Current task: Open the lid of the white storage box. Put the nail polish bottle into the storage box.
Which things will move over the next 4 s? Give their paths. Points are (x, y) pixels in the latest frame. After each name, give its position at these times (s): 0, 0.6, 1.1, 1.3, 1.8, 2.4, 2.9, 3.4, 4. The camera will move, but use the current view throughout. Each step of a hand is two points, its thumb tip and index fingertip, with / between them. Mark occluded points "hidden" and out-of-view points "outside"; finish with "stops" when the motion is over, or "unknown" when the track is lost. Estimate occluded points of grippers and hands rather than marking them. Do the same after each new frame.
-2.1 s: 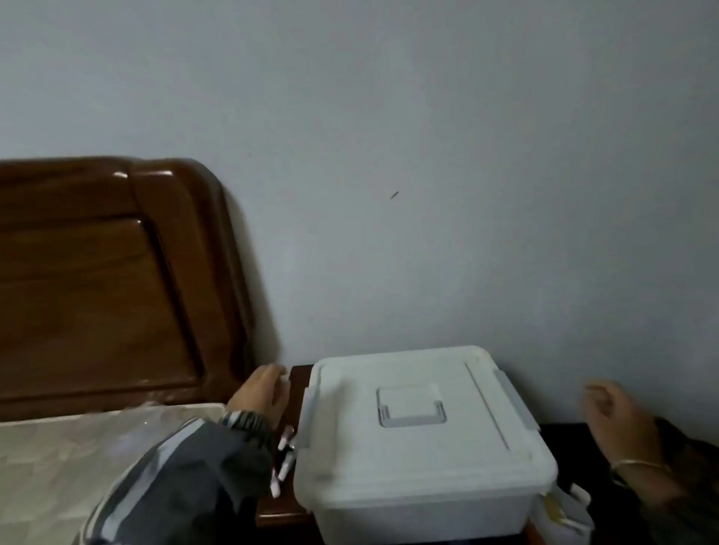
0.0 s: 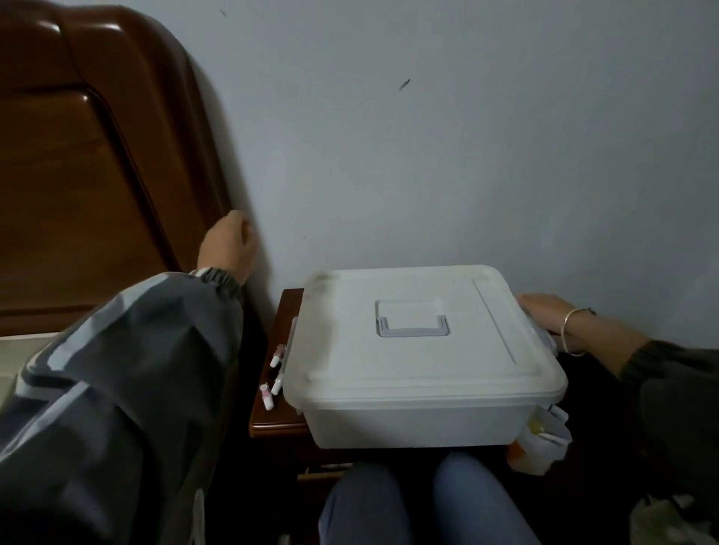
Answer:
white storage box lid: (418, 330) (416, 329) (418, 329) (415, 303) (406, 176) (402, 234) (398, 251) stops
left hand: (250, 231)/(250, 230) (314, 331)/(307, 339) (314, 316)/(308, 326) (308, 280)/(308, 290) (298, 176)/(301, 178) (322, 225)/(324, 237) (331, 238)/(318, 241) (330, 261)/(316, 246) (315, 305)/(310, 286)
right hand: (524, 290)/(517, 302) (525, 311)/(526, 305) (509, 299)/(501, 317) (513, 286)/(500, 302) (510, 171)/(504, 172) (473, 222)/(471, 222) (464, 237)/(471, 241) (450, 253)/(443, 242) (353, 376)/(347, 343)

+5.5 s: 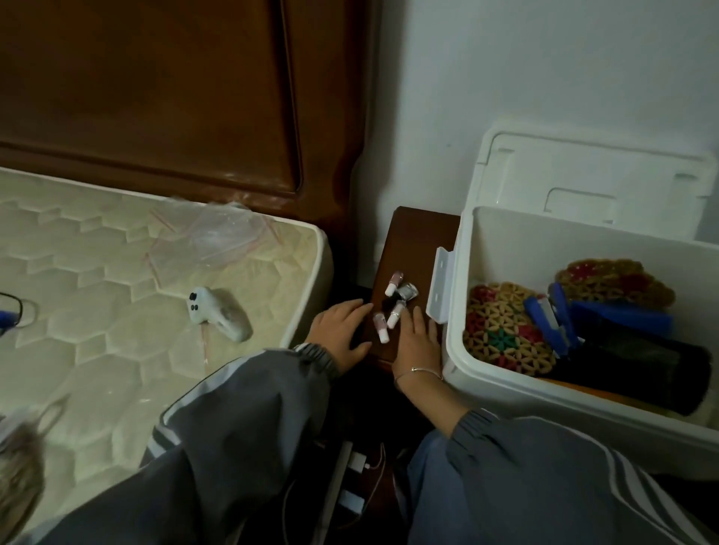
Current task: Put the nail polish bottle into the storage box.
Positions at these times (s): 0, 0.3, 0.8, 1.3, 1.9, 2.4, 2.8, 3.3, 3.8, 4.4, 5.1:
pink nail polish bottle with white cap: (381, 327) (381, 336) (362, 319) (353, 238) (559, 227) (519, 257) hidden hidden hidden (468, 273) (468, 273)
pale nail polish bottle with white cap: (395, 315) (394, 317) (388, 331) (403, 280) (670, 238) (612, 249) (599, 264) (597, 258) (590, 263) (555, 264) (459, 274)
left hand: (370, 340)/(369, 296) (386, 349)/(384, 317) (369, 318)/(368, 312) (337, 225)/(365, 226) (568, 196)/(560, 233) (533, 229)/(514, 257) (509, 265)/(507, 261) (482, 270)/(476, 265) (478, 265)/(474, 256) (479, 229)/(472, 205) (471, 216)/(467, 200)
right hand: (396, 340)/(407, 300) (398, 331)/(402, 301) (397, 330)/(399, 318) (395, 285)/(405, 282) (700, 223)/(651, 229) (615, 245)/(606, 245) (601, 256)/(600, 261) (605, 248)/(604, 254) (598, 254)/(600, 258) (561, 266)/(564, 258) (464, 273)/(464, 270)

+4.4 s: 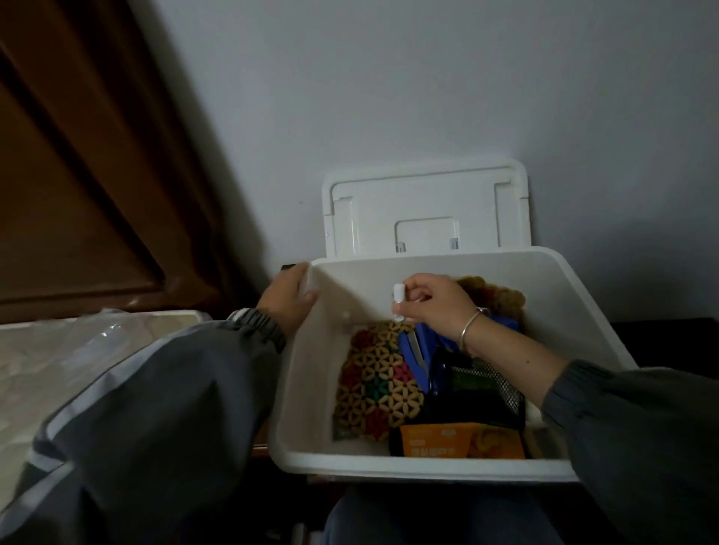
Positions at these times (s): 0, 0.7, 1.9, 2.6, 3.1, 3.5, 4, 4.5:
pale nail polish bottle with white cap: (399, 301) (340, 324) (296, 351) hidden hidden hidden hidden hidden
mauve nail polish bottle with white cap: (272, 355) (272, 355) (272, 355) (272, 355) (278, 349) (229, 361) (163, 375) (337, 371)
clear nail polish bottle with black cap: (269, 370) (269, 370) (269, 370) (256, 379) (249, 394) (243, 407) (135, 463) (333, 335)
left hand: (317, 289)/(311, 264) (306, 277)/(306, 260) (167, 415)/(162, 383) (241, 379)/(247, 347) (274, 368)/(283, 341) (223, 367)/(221, 358) (140, 381)/(162, 364) (329, 332)/(336, 365)
right hand: (392, 307)/(396, 297) (334, 327)/(336, 322) (163, 446)/(153, 425) (272, 393)/(270, 346) (291, 392)/(290, 377) (253, 415)/(258, 400) (171, 413)/(170, 410) (329, 312)/(339, 303)

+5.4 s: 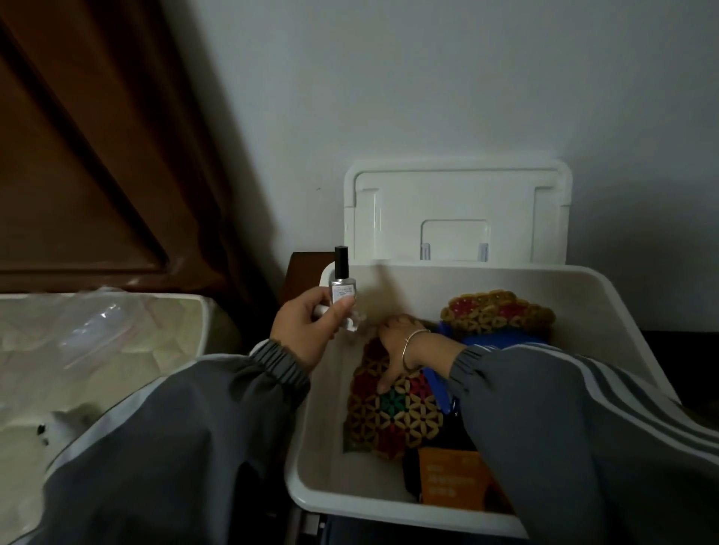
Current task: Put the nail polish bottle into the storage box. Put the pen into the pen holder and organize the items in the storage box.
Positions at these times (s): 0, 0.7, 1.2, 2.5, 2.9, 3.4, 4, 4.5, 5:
mauve nail polish bottle with white cap: (343, 320) (344, 316) (362, 327) hidden hidden (365, 324) stops
clear nail polish bottle with black cap: (343, 282) (341, 281) (367, 290) (464, 318) (464, 321) (433, 325) (368, 321) (365, 326) (364, 340)
woven trivet with green center: (392, 402) (392, 393) (546, 408) (551, 394) stops
left hand: (347, 296)/(350, 304) (345, 291)/(345, 297) (371, 302)/(363, 318) (379, 322)/(379, 322) (375, 326)/(373, 318) (347, 288)/(348, 254) (328, 285)/(332, 258) (329, 287)/(333, 258) (338, 299)/(339, 267)
right hand: (380, 393)/(379, 337) (404, 367)/(398, 343) (540, 377)/(539, 354) (460, 296)/(463, 298) (457, 299)/(459, 300) (432, 316)/(433, 309) (364, 317)/(368, 314) (362, 324)/(367, 314) (491, 339)/(492, 328)

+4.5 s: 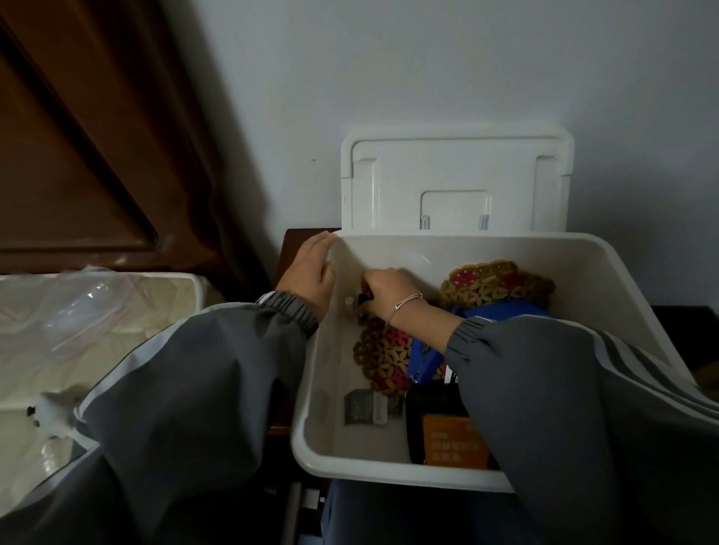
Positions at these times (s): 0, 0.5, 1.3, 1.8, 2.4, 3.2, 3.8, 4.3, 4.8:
woven trivet with green center: (561, 354) (561, 354) (561, 354) (561, 354) (544, 360) (432, 398) (393, 385) stops
black mesh pen holder: (515, 381) (515, 381) (502, 344) (469, 276) (411, 257) (390, 243) (415, 256) stops
green and white medicine box: hidden (682, 475) (682, 475) (682, 475) (682, 475) (682, 475) (682, 475) (534, 356) (530, 290)
white handheld device with display: hidden (579, 428) (579, 428) (579, 428) (579, 428) (579, 428) (579, 428) (572, 420) (557, 309)
thin black headband: hidden hidden hidden hidden hidden hidden (517, 361) (532, 375) (551, 261)
left hand: (328, 258)/(332, 229) (339, 269)/(339, 237) (484, 298)/(482, 297) (484, 266)/(427, 212) (433, 260)/(377, 207) (407, 238)/(347, 196) (433, 260)/(379, 203) (434, 264)/(383, 206) (434, 266)/(385, 209)
right hand: (362, 298)/(367, 287) (496, 306)/(497, 295) (541, 377)/(519, 298) (453, 311)/(461, 246) (547, 385)/(524, 340) (456, 375)/(440, 352) (532, 413)/(510, 340) (543, 422)/(528, 374) (529, 312)/(526, 278)

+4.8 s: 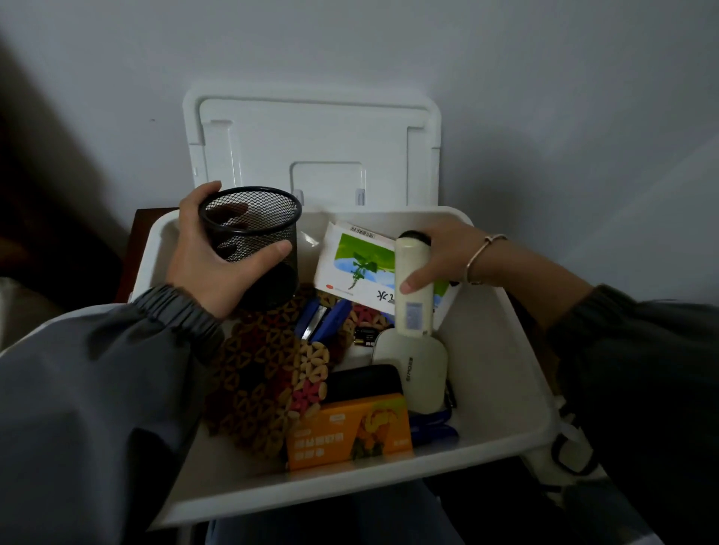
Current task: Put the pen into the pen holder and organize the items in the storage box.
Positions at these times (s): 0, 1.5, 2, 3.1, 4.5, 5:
woven trivet with green center: (265, 380) (265, 380) (265, 380) (260, 374) (314, 431) (325, 427)
black mesh pen holder: (253, 245) (266, 254) (279, 272) (122, 263) (158, 241) (152, 242)
pair of blue pens: (433, 427) hidden (447, 419) (115, 220) (157, 215) (148, 207)
green and white medicine box: (371, 272) (368, 312) stops
white handheld device with display: (413, 287) (420, 323) stops
thin black headband: (416, 236) (405, 259) stops
left hand: (285, 249)/(223, 181) (297, 259)/(240, 190) (309, 279)/(256, 210) (173, 271)/(62, 179) (210, 263)/(100, 180) (207, 258)/(99, 176)
right hand: (396, 290)/(396, 254) (411, 430)/(419, 423) (458, 408)/(452, 399) (276, 320)/(275, 301) (294, 413)/(291, 369) (316, 399)/(283, 376)

